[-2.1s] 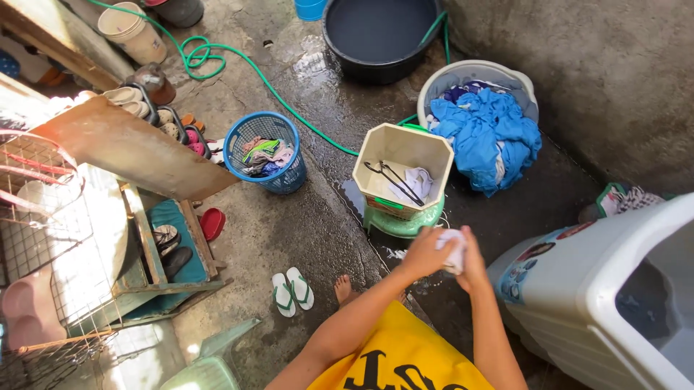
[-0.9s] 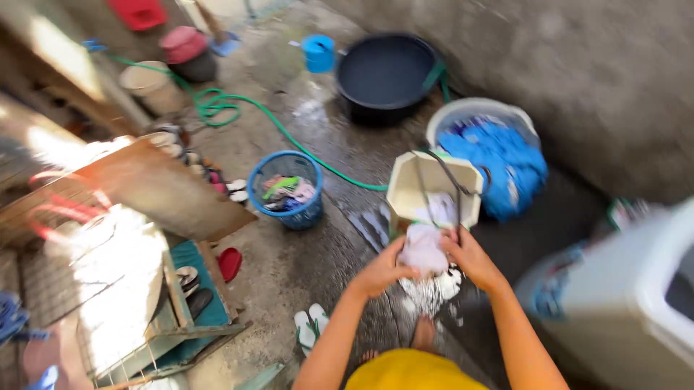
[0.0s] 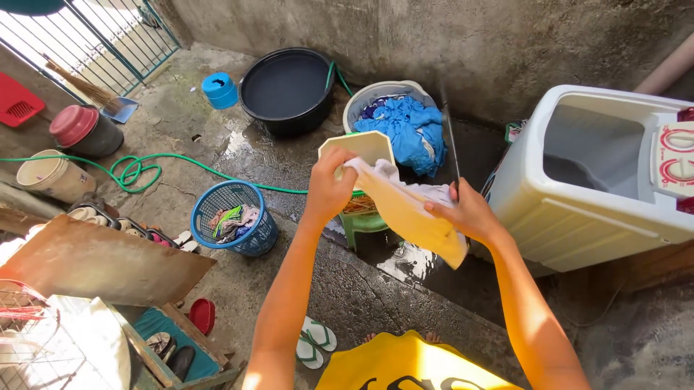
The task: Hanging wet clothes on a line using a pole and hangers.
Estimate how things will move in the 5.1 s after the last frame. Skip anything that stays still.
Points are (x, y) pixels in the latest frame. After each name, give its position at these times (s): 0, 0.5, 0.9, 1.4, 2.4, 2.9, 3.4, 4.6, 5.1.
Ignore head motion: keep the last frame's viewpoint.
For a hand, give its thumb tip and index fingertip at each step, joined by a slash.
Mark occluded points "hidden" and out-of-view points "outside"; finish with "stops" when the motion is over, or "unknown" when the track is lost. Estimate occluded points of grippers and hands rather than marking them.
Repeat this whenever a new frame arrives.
white tank top: (410, 211) (388, 213) (420, 216) (389, 210) (376, 217) (393, 235) (393, 237) (336, 210) (408, 265)
black plastic hanger: (452, 152) (451, 86) (454, 90) (434, 120) (422, 137) (440, 112) (455, 159) (401, 218) (412, 211)
left hand: (355, 166)/(354, 160) (409, 176)/(406, 163) (366, 183)/(355, 177) (390, 171)/(399, 150) (325, 181)/(326, 178) (335, 195)/(334, 183) (336, 217)/(334, 209) (331, 193)/(332, 167) (359, 202)/(364, 188)
right hand: (429, 206)/(459, 198) (427, 162)/(442, 156) (439, 173)/(462, 155) (403, 191)/(416, 180) (421, 174)/(425, 168) (419, 190)/(440, 191) (432, 221)/(451, 217) (444, 244)/(445, 242) (453, 232)/(452, 224)

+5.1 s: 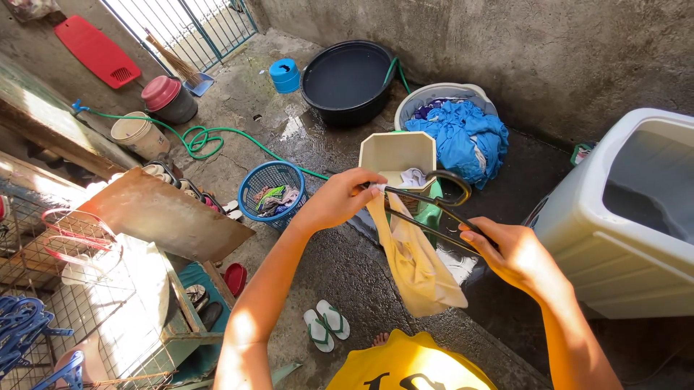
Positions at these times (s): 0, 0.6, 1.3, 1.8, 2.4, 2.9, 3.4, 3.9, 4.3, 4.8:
white tank top: (414, 260) (371, 202) (402, 220) (383, 191) (409, 239) (385, 206) (396, 248) (392, 226) (383, 228) (363, 256)
black plastic hanger: (428, 208) (458, 168) (416, 174) (440, 168) (399, 192) (378, 190) (370, 198) (381, 202) (372, 202) (370, 216)
left hand: (377, 191)/(384, 178) (383, 160)/(370, 154) (353, 172)/(342, 167) (366, 168)/(353, 163) (339, 192)/(332, 185) (315, 186)/(309, 180) (306, 195)/(299, 187) (314, 211)/(307, 206) (322, 214)/(315, 208) (322, 223)/(315, 217)
right hand: (466, 236)/(468, 228) (429, 220)/(430, 210) (440, 183)/(443, 191) (421, 178)/(400, 169) (463, 196)/(458, 194) (482, 212)/(473, 185) (476, 226)/(466, 192) (465, 201)/(463, 171) (424, 204)/(421, 182) (416, 225)/(423, 191)

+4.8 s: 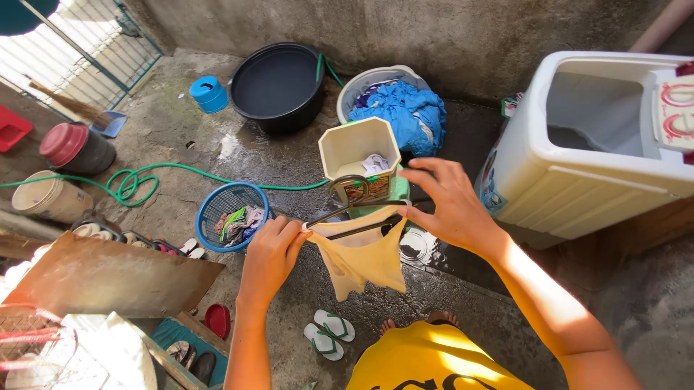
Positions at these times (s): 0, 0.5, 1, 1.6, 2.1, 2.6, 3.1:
white tank top: (360, 255) (435, 271) (539, 334) (618, 218) (602, 216) (632, 228) (474, 104)
black plastic hanger: (356, 212) (447, 255) (549, 286) (688, 59) outside outside outside
green forked pole: hidden outside (677, 352) (617, 242) (547, 181) (537, 173) (607, 164)
left hand: (308, 233)/(299, 229) (397, 256)/(389, 250) (500, 281)/(489, 277) (596, 110)/(560, 90) outside outside unknown
right hand: (403, 209)/(402, 174) (491, 285)/(509, 264) unknown

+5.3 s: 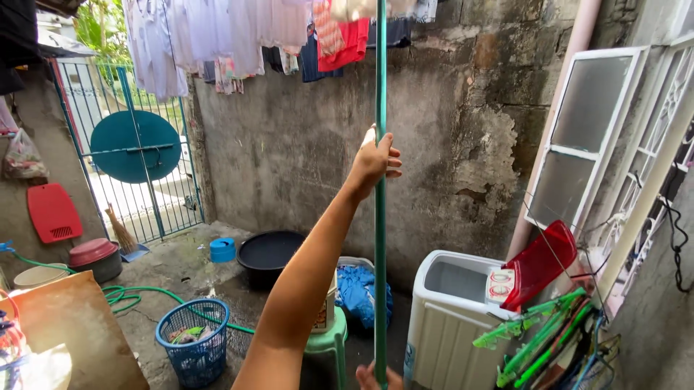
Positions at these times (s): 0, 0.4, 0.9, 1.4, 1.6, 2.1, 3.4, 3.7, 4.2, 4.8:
white tank top: (363, 9) (368, 7) (384, 4) hidden hidden hidden hidden hidden hidden hidden
green forked pole: (381, 195) (385, 191) (389, 170) (382, 155) (379, 151) (355, 131) (365, 123) (374, 123) (381, 114) (387, 117)
left hand: (390, 135)/(383, 130) (394, 150)/(374, 126) (394, 136)/(376, 113) (390, 114)/(373, 94) (390, 111)/(369, 83) (367, 128)/(360, 109) (372, 107)/(364, 91) (381, 96)/(372, 83) (388, 83)/(383, 71) (395, 87)/(387, 71)
right hand: (360, 367)/(368, 372) (374, 316)/(377, 331) (377, 279)/(381, 295) (368, 251)/(370, 267) (363, 238)/(367, 255) (336, 229)/(339, 246) (351, 189)/(350, 199) (360, 180)/(362, 193) (371, 168)/(371, 182) (376, 172)/(376, 186)

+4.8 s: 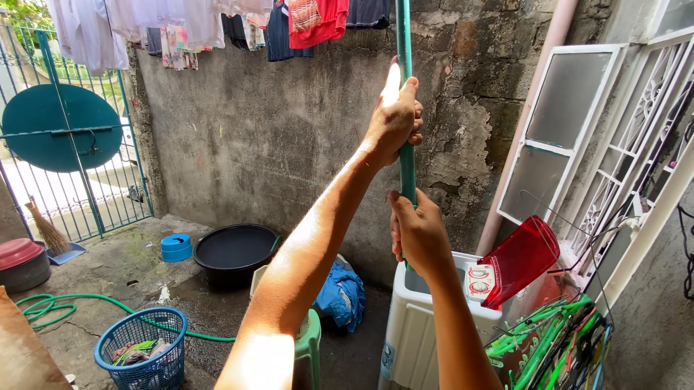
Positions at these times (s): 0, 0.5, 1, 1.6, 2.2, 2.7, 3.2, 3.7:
green forked pole: (406, 119) (414, 121) (398, 136) (354, 260) outside outside outside outside
left hand: (416, 80)/(401, 58) (423, 66)/(414, 47) (404, 108)/(390, 88) (364, 167)/(363, 171) outside outside outside outside
right hand: (393, 193)/(391, 209) (398, 182)/(400, 196) (383, 222)/(383, 231) outside outside outside outside outside

